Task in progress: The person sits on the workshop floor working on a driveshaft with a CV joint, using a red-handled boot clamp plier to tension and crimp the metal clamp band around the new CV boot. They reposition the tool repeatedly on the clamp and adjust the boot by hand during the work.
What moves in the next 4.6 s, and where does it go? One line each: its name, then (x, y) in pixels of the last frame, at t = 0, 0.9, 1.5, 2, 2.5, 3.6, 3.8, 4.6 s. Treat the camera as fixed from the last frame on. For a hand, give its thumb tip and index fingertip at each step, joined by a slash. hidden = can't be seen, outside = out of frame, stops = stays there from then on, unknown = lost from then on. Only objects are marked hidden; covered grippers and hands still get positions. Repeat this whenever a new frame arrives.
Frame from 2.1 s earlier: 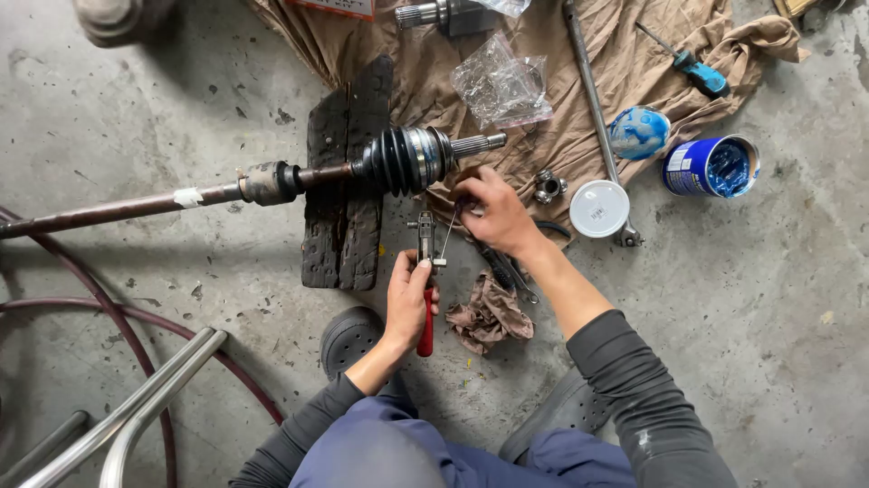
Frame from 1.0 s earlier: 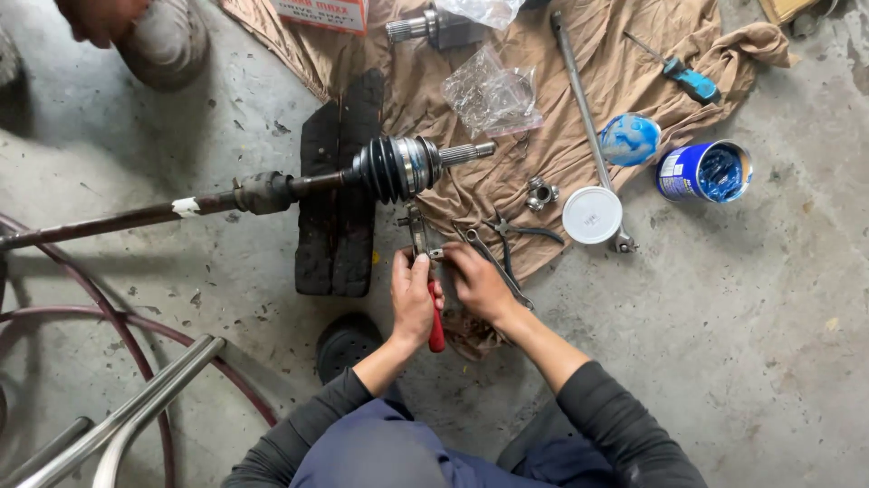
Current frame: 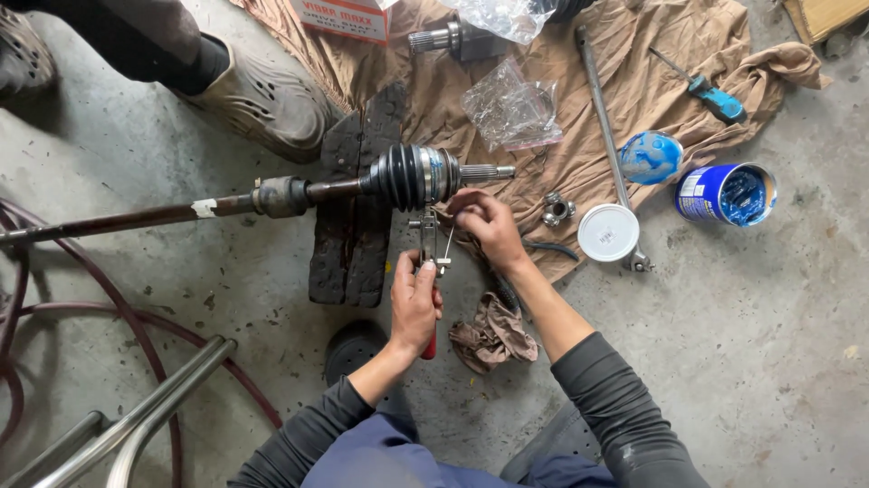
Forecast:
small blue-handled screwdriver: (452, 228) (451, 228) (448, 276) (444, 276) (444, 275) (443, 235) (445, 225) (450, 206)
right hand: (459, 218)/(452, 207) (446, 232)/(446, 206) (455, 300)/(445, 289) (443, 293)/(444, 276) (444, 299)/(445, 284) (443, 208)/(435, 198) (442, 205)/(439, 189) (444, 208)/(457, 182)

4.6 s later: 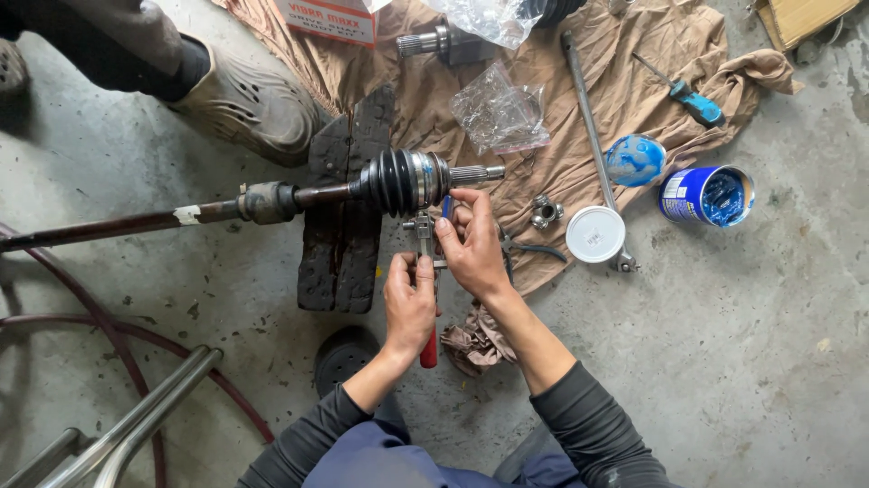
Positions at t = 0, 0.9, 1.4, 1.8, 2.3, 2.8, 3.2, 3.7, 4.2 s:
small blue-handled screwdriver: (445, 217) (442, 265) (440, 277) (442, 276) (441, 274) (441, 274) (440, 276) (440, 279) hidden
right hand: (439, 219)/(452, 193) (453, 268)/(446, 260) (460, 254)/(447, 274) (459, 280)/(447, 292) (457, 297)/(446, 303) (458, 305)/(447, 307) (461, 304)/(447, 303) (457, 302)/(446, 293) (453, 297)/(438, 295)

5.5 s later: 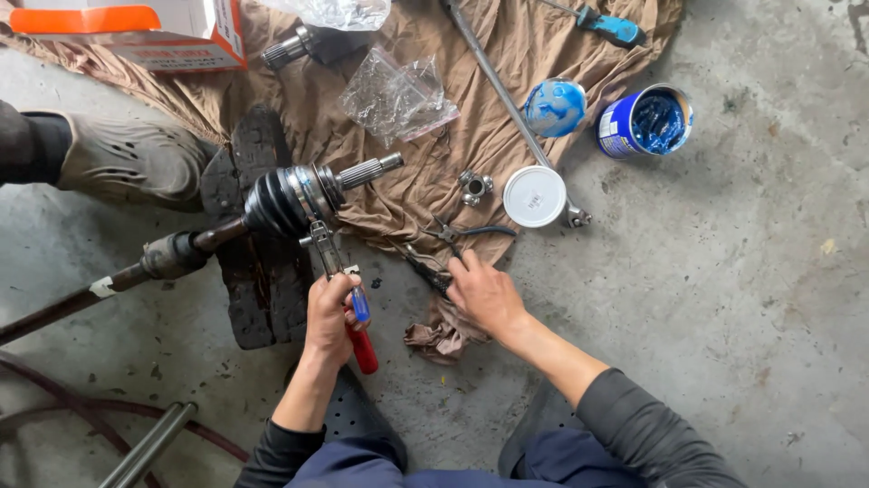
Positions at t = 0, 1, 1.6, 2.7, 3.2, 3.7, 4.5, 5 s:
silver combination wrench: (462, 264) (394, 304) (393, 302) (350, 190) (385, 295) (407, 280) (416, 274) (408, 271)
right hand: (454, 282)/(459, 268) (388, 322)/(382, 273) (389, 320)/(380, 290) (362, 156)/(358, 209) (392, 307)/(381, 303) (389, 268)/(391, 259) (425, 263)/(387, 263) (415, 263)/(389, 251)

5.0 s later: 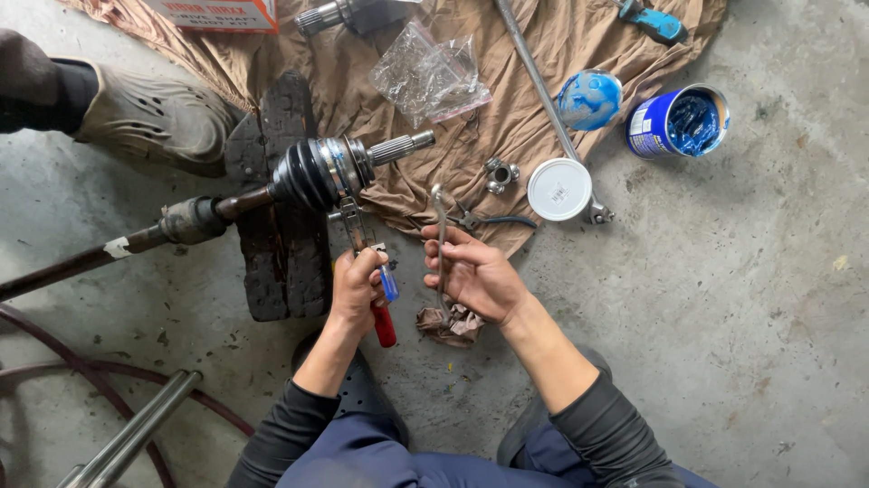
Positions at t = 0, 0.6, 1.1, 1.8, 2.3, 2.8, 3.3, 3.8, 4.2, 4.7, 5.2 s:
red-handled boot clamp tool: (367, 268) (368, 267) (370, 269) (369, 271) (368, 269) (366, 266) (367, 265) (374, 266) (372, 271) (390, 265) (383, 268)
silver combination wrench: (441, 252) (422, 273) (424, 285) (428, 302) (427, 306) (434, 278) (441, 273) (432, 255) stops
left hand: (381, 252)/(370, 274) (381, 250)/(370, 272) (381, 252)/(374, 273) (378, 256)/(380, 272) (379, 253)/(380, 264) (379, 251)/(376, 270) (381, 248)/(374, 269) (384, 245)/(385, 258) (391, 245)/(388, 264) (408, 255)/(396, 250) (395, 263)/(406, 279)
right hand: (449, 244)/(424, 230) (422, 254)/(414, 275) (412, 255)/(406, 284) (403, 271)/(392, 289) (396, 273)/(406, 270) (421, 258)/(426, 251) (432, 258)/(443, 255) (388, 269)/(384, 287) (391, 269)/(385, 281) (405, 268)/(399, 264) (406, 283)/(394, 276)

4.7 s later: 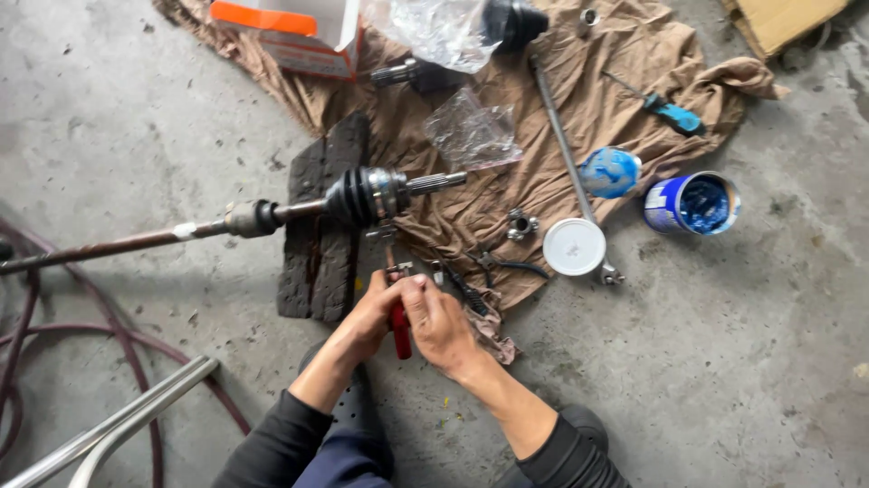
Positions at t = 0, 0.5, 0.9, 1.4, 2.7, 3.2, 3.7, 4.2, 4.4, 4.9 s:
red-handled boot clamp tool: (395, 286) (389, 288) (385, 290) (378, 290) (374, 277) (329, 256) (366, 294) (368, 287) stops
small blue-handled screwdriver: hidden hidden hidden (399, 298) (389, 275) (334, 268) (382, 298) (385, 290) stops
left hand: (413, 278)/(403, 275) (400, 285)/(407, 303) (401, 291)/(406, 295) (404, 282)/(388, 283) (403, 282)/(384, 275) (346, 259)/(344, 257) (394, 301)/(376, 284) (394, 294)/(377, 283) (395, 292)/(376, 282) (394, 286)/(378, 280)
right hand: (407, 283)/(403, 284) (405, 294)/(397, 294) (395, 308)/(405, 304) (408, 313)/(401, 293) (389, 284)/(401, 279) (525, 310)/(534, 299) (378, 186)/(378, 170) (391, 280)/(387, 261) (388, 297)/(389, 266) (372, 314)/(383, 285)

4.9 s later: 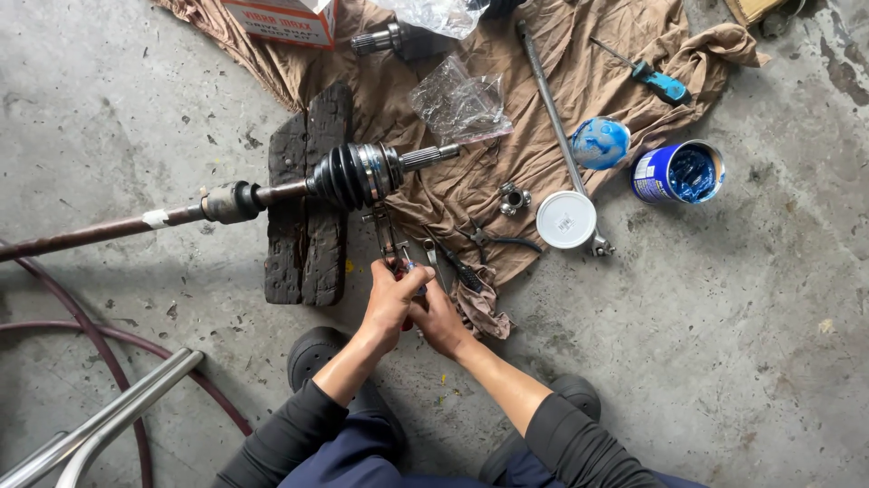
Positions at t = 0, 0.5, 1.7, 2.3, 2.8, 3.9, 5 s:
red-handled boot clamp tool: (392, 264) (391, 265) (393, 265) (399, 260) (406, 259) (411, 249) (415, 245)
small blue-handled screwdriver: (411, 271) (411, 267) (413, 269) (421, 266) (431, 271) (435, 259) (438, 250)
left hand: (426, 269)/(401, 263) (426, 268)/(399, 262) (429, 269)/(402, 259) (435, 272)/(407, 261) (443, 274)/(412, 260) (449, 265)/(418, 253) (454, 264)/(413, 252)
right hand: (401, 299)/(406, 268) (441, 261)/(398, 270) (420, 275)/(409, 280) (430, 264)/(421, 264) (523, 276)/(520, 262) (456, 334)/(460, 312) (461, 335)/(451, 315)

